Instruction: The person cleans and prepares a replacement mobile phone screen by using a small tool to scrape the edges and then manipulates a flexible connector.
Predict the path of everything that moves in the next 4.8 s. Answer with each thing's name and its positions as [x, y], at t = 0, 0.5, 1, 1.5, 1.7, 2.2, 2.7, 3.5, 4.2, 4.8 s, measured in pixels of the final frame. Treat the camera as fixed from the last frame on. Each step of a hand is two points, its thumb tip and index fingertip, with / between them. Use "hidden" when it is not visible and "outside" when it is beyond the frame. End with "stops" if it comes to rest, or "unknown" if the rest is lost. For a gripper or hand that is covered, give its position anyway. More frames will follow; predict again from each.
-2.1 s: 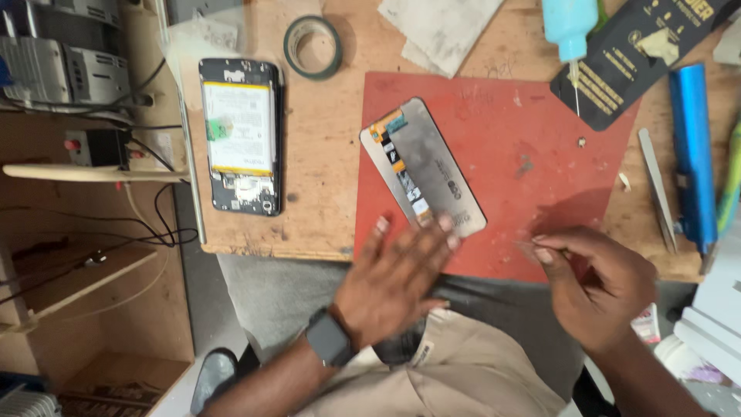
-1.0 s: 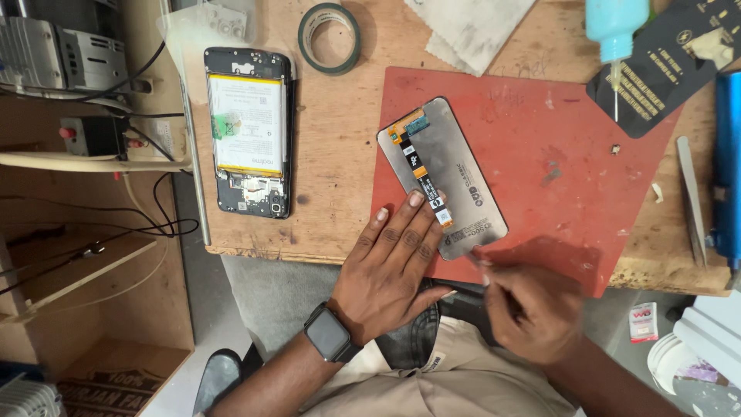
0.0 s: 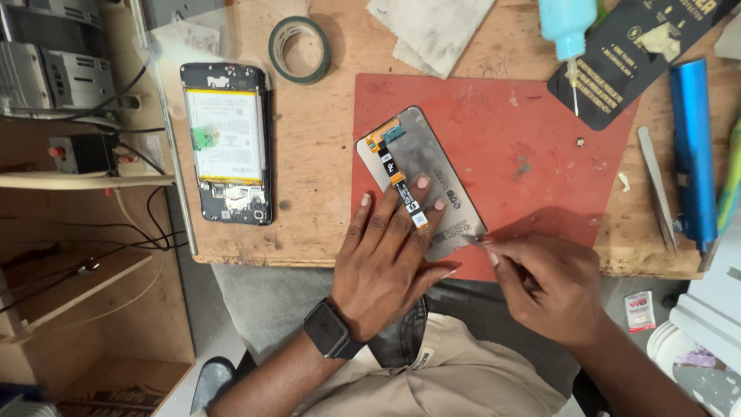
replacement phone screen with flex cable: [421, 182] [422, 186] [437, 180] [427, 190] [427, 194] [423, 197] [424, 198] [422, 208] [427, 205] [430, 197]
small metal scraper blade: [480, 244] [503, 250] [520, 224] [522, 207] [502, 201] [501, 204] [480, 215] [498, 206] [491, 215] [492, 202]
left hand: [449, 268]/[438, 205] [403, 263]/[432, 235] [450, 238]/[431, 183] [402, 245]/[417, 195] [407, 243]/[414, 179] [402, 243]/[401, 179] [416, 238]/[416, 164] [459, 228]/[468, 116] [427, 238]/[427, 161] [415, 240]/[413, 177]
right hand: [496, 250]/[494, 241] [516, 244]/[521, 242] [531, 222]/[533, 215] [535, 212]/[540, 208] [514, 212]/[515, 201] [506, 216]/[508, 214] [495, 226]/[496, 218] [504, 221]/[504, 218] [488, 224]/[489, 223] [497, 215]/[496, 208]

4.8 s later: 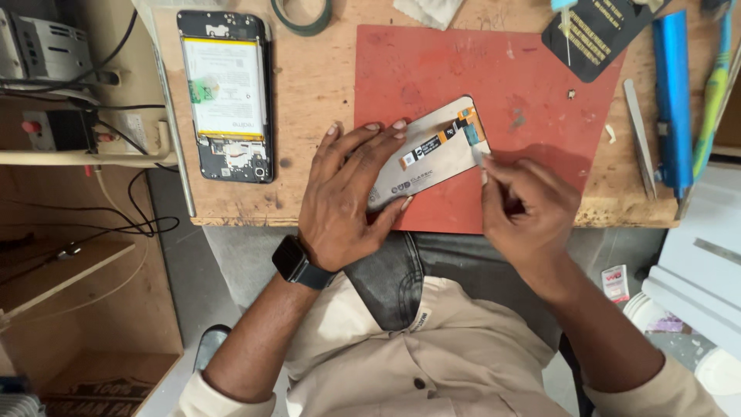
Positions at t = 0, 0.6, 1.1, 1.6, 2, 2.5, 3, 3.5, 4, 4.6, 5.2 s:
replacement phone screen with flex cable: [419, 158] [418, 158] [418, 158] [422, 156] [433, 132] [432, 134] [434, 139] [432, 136] [440, 132] [405, 111] [408, 110]
small metal scraper blade: [479, 160] [448, 190] [452, 184] [527, 179] [508, 179] [421, 221] [479, 204] [439, 277] [479, 185] [458, 189] [446, 187]
left hand: [406, 200]/[403, 132] [389, 405]/[407, 375] [393, 383]/[404, 325] [389, 212]/[377, 145] [421, 196]/[390, 142] [376, 254]/[391, 171] [377, 211]/[384, 169] [430, 283]/[424, 283] [390, 206]/[374, 153] [419, 241]/[415, 161] [421, 240]/[420, 158]
right hand: [485, 174]/[483, 165] [467, 194]/[467, 194] [451, 186]/[456, 189] [534, 179]/[534, 174] [506, 174]/[513, 172] [431, 221]/[435, 217] [489, 205]/[499, 207] [446, 271]/[455, 270] [491, 176]/[497, 176] [473, 183]/[478, 176] [455, 188]/[463, 186]

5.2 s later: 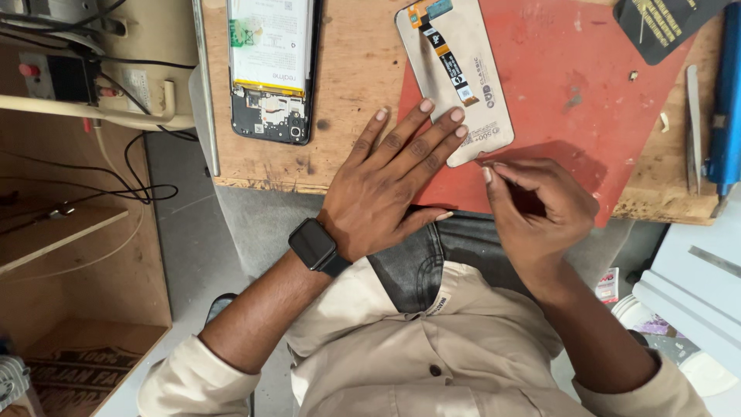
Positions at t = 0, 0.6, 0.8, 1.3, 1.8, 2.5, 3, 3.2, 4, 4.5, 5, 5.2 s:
small metal scraper blade: [484, 164] [463, 179] [460, 181] [456, 179] [453, 181] [473, 171] [488, 161] [490, 158] [493, 158] [518, 149] [561, 135] [586, 132]
left hand: [452, 219]/[462, 131] [451, 224]/[450, 120] [448, 223]/[446, 117] [448, 225]/[443, 117] [445, 224]/[448, 121] [443, 222]/[462, 136] [443, 219]/[465, 135] [445, 220]/[467, 136] [447, 217]/[467, 132] [450, 219]/[469, 132] [475, 192]/[464, 136] [493, 161]/[480, 69]
right hand: [493, 166]/[503, 164] [466, 186]/[474, 185] [463, 185]/[470, 186] [461, 187]/[465, 183] [462, 186]/[467, 183] [476, 176]/[483, 175] [495, 163]/[503, 164] [497, 163]/[509, 166] [499, 158]/[511, 162] [520, 151]/[531, 153] [562, 139]/[576, 143] [594, 129]/[624, 108]

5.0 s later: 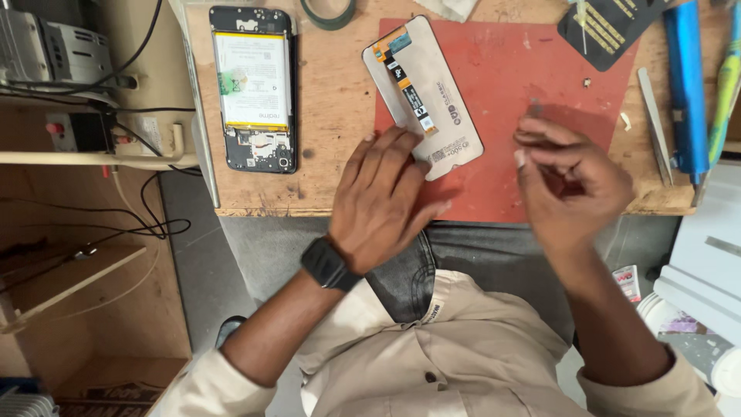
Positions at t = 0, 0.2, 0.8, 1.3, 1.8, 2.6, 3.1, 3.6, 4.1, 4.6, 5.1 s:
replacement phone screen with flex cable: [423, 98] [422, 97] [416, 105] [410, 108] [410, 105] [412, 105] stops
small metal scraper blade: [521, 147] [545, 143] [470, 184] [434, 186] [433, 182] [437, 171] [437, 179] [436, 183] [436, 177] stops
left hand: [448, 205]/[430, 155] [463, 175]/[438, 95] [404, 189]/[440, 122] [413, 179]/[424, 116] [414, 182]/[424, 117] [417, 182]/[427, 115] [419, 179]/[428, 114] [420, 178]/[430, 114] stops
right hand: [523, 151]/[535, 154] [552, 140]/[576, 118] [478, 178]/[482, 171] [437, 181]/[446, 175] [436, 180]/[447, 180] [439, 172]/[449, 175] [440, 181]/[452, 181] [440, 179]/[451, 181] [443, 176]/[453, 175] [438, 169]/[454, 173] [443, 170]/[460, 172]

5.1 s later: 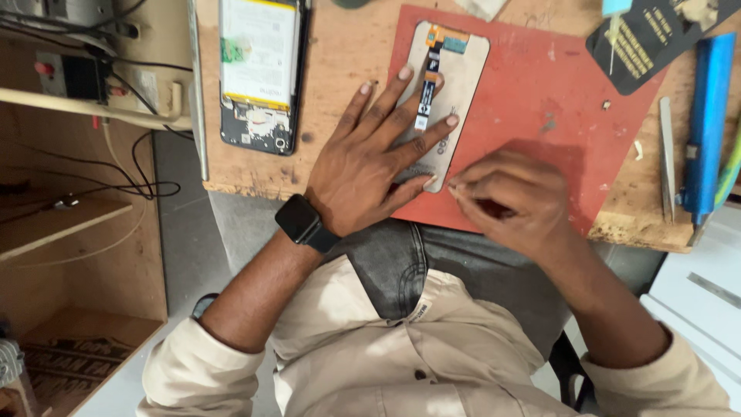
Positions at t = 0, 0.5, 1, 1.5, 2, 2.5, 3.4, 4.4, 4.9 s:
replacement phone screen with flex cable: [438, 108] [440, 105] [447, 108] [453, 139] [439, 147] [434, 143] [438, 142] [443, 142] [448, 140]
small metal scraper blade: [450, 185] [458, 164] [535, 127] [564, 173] [439, 207] [418, 207] [462, 179] [489, 169] [484, 174]
left hand: [431, 182]/[454, 117] [434, 184]/[455, 121] [468, 172]/[447, 93] [422, 194]/[452, 119] [409, 179]/[434, 129] [408, 182]/[430, 125] [408, 182]/[435, 122] [411, 177]/[440, 119] [413, 176]/[443, 117]
right hand: [455, 180]/[473, 185] [461, 175]/[473, 177] [537, 138]/[552, 138] [575, 166]/[585, 168] [448, 210]/[454, 203] [424, 211]/[431, 213] [456, 195]/[465, 207] [476, 181]/[483, 190] [487, 175]/[495, 184]

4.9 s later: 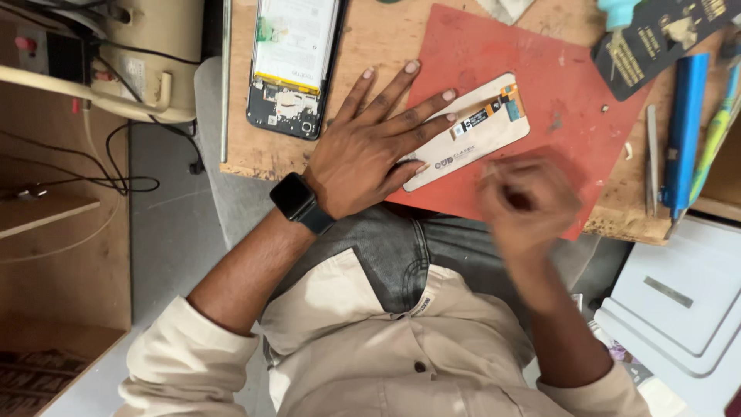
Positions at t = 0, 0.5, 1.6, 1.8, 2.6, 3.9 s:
small metal scraper blade: [487, 167] [466, 178] [531, 140] [534, 135] [550, 141] [518, 152]
left hand: [421, 167]/[454, 110] [419, 169]/[452, 114] [421, 166]/[456, 113] [420, 163]/[457, 114] [451, 191]/[458, 118] [450, 178]/[471, 133]
right hand: [489, 168]/[497, 176] [479, 179]/[486, 183] [526, 157]/[532, 163] [524, 151]/[529, 159] [551, 146]/[562, 148] [524, 154]/[536, 163]

